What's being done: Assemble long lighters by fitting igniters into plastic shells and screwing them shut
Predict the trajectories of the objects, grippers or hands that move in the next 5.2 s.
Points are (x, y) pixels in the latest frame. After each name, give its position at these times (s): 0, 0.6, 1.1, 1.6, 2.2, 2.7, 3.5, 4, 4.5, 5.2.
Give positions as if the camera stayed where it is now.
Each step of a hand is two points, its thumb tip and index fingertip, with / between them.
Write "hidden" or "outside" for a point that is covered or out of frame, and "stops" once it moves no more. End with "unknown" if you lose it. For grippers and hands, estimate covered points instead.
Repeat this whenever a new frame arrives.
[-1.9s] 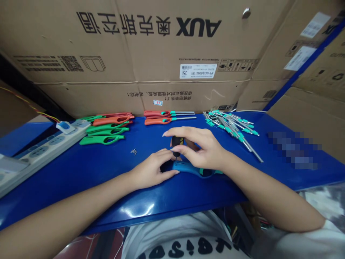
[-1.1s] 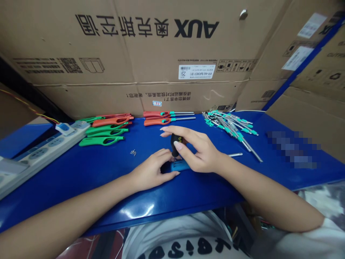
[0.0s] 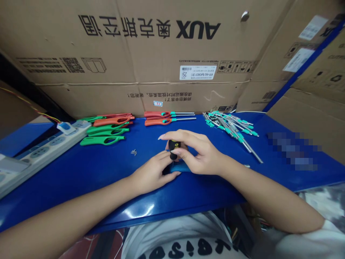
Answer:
blue long lighter: (184, 168) (190, 161) (177, 133) (170, 118) stops
black and yellow screwdriver: (174, 150) (190, 128) (222, 112) (217, 115) hidden hidden hidden hidden hidden hidden
left hand: (179, 172)/(184, 162) (168, 172)/(177, 157) (152, 133)/(161, 129) (151, 121)/(156, 118) (154, 122)/(155, 117) (152, 122)/(153, 117) (128, 117)/(120, 113) (115, 125)/(116, 118) (114, 123)/(112, 119) (116, 122)/(114, 118)
right hand: (176, 150)/(160, 140) (198, 120)/(192, 108) (218, 114)/(217, 111) (214, 117)/(211, 115) (206, 132)/(202, 129) (209, 130)/(206, 127) (206, 127)/(195, 126) (198, 135)/(192, 135) (198, 136)/(191, 136) (197, 136)/(191, 138)

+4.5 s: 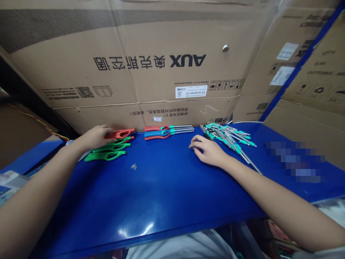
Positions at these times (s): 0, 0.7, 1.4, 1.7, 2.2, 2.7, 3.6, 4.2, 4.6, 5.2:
red lighter shell half: (119, 134) (120, 133) (169, 164) (174, 155) (171, 162) stops
red lighter shell half: (119, 136) (120, 135) (170, 167) (167, 165) (174, 182) (177, 179) (170, 176) stops
igniter with metal tube and wires: hidden hidden hidden hidden hidden hidden (203, 128) (179, 168) stops
left hand: (117, 139)/(116, 135) (119, 138)/(117, 134) (168, 171)/(171, 161) (162, 170)/(165, 157) (166, 165)/(169, 160) (170, 186)/(174, 177) (167, 175)/(170, 158) (170, 171)/(173, 168) (169, 170)/(170, 169) (170, 173)/(170, 172)
right hand: (195, 149)/(189, 149) (195, 149)/(189, 151) (183, 167)/(182, 166) (190, 148)/(190, 150) (183, 162)/(196, 165) (229, 143)/(230, 143) (208, 132)/(209, 131) (178, 171)/(177, 170) (179, 171)/(176, 172) (178, 174)/(174, 174)

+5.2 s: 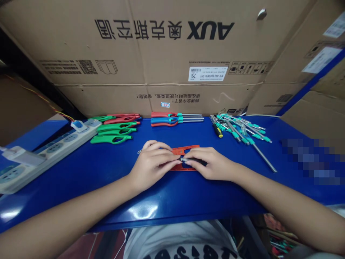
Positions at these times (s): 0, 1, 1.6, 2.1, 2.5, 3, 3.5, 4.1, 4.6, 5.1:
igniter with metal tube and wires: (188, 160) (187, 162) (187, 163) (189, 166) (191, 167) (197, 151) (205, 162) (204, 162) (203, 163) (202, 167)
left hand: (180, 162)/(180, 161) (180, 165)/(182, 164) (182, 165)/(183, 165) (184, 169)/(186, 167) (186, 173)/(185, 169) (181, 163)/(182, 162) (178, 163)/(184, 160) (176, 162)/(181, 161) (175, 160)/(178, 162) (174, 161)/(177, 162)
right hand: (187, 164)/(183, 164) (190, 163)/(185, 162) (188, 164)/(189, 166) (188, 171)/(188, 169) (183, 173)/(196, 173) (192, 151)/(207, 158) (199, 167)/(213, 167) (198, 167)/(213, 165) (197, 167)/(208, 169) (204, 168)/(208, 168)

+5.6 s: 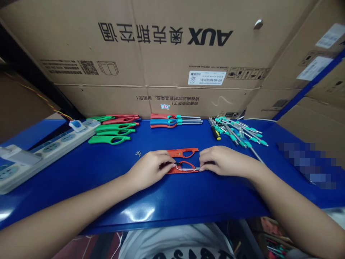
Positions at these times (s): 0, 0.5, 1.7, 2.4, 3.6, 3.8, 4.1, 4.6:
igniter with metal tube and wires: (198, 169) (197, 169) (191, 170) (191, 173) (200, 163) stops
left hand: (174, 165)/(177, 166) (173, 165)/(177, 166) (174, 167)/(176, 168) (172, 175)/(175, 170) (178, 174)/(186, 165) (178, 174)/(186, 165) (177, 174)/(188, 170) (175, 173)/(187, 169)
right hand: (201, 167)/(203, 172) (208, 166)/(207, 174) (192, 171)/(194, 168) (192, 176)/(198, 174) (201, 166)/(196, 166) (202, 166)/(198, 166) (205, 163)/(199, 163) (199, 162)/(200, 161)

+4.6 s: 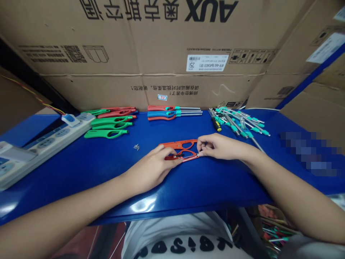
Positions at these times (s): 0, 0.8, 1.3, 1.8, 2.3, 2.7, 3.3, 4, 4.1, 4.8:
left hand: (174, 165)/(186, 162) (171, 164)/(183, 160) (168, 165)/(182, 159) (167, 165)/(183, 159) (170, 165)/(183, 160) stops
right hand: (199, 154)/(200, 153) (192, 159)/(191, 158) (189, 159)/(191, 158) (186, 158)/(187, 158) (189, 157)/(188, 158) (190, 156)/(190, 158) (191, 156)/(190, 157) (192, 156)/(190, 157) (193, 157)/(190, 157) (193, 164)/(190, 162)

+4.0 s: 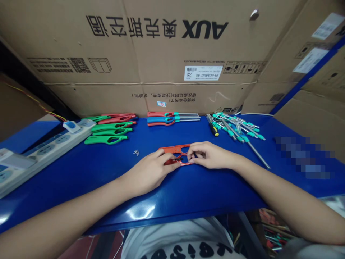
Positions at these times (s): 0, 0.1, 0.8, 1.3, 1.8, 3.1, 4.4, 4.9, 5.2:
igniter with metal tube and wires: (194, 160) (194, 160) (199, 160) (205, 158) (206, 159) (207, 159) (208, 159) (208, 160) hidden
small teal plastic trigger: hidden hidden hidden hidden hidden (223, 146) (204, 150) (200, 150) (190, 157)
right hand: (191, 161)/(189, 162) (192, 161)/(189, 162) (192, 168)/(189, 167) (208, 131)/(202, 129) (218, 129)/(219, 125) (222, 143)/(221, 144) (203, 148)/(204, 149) (202, 153)/(206, 149) (196, 159)/(196, 160)

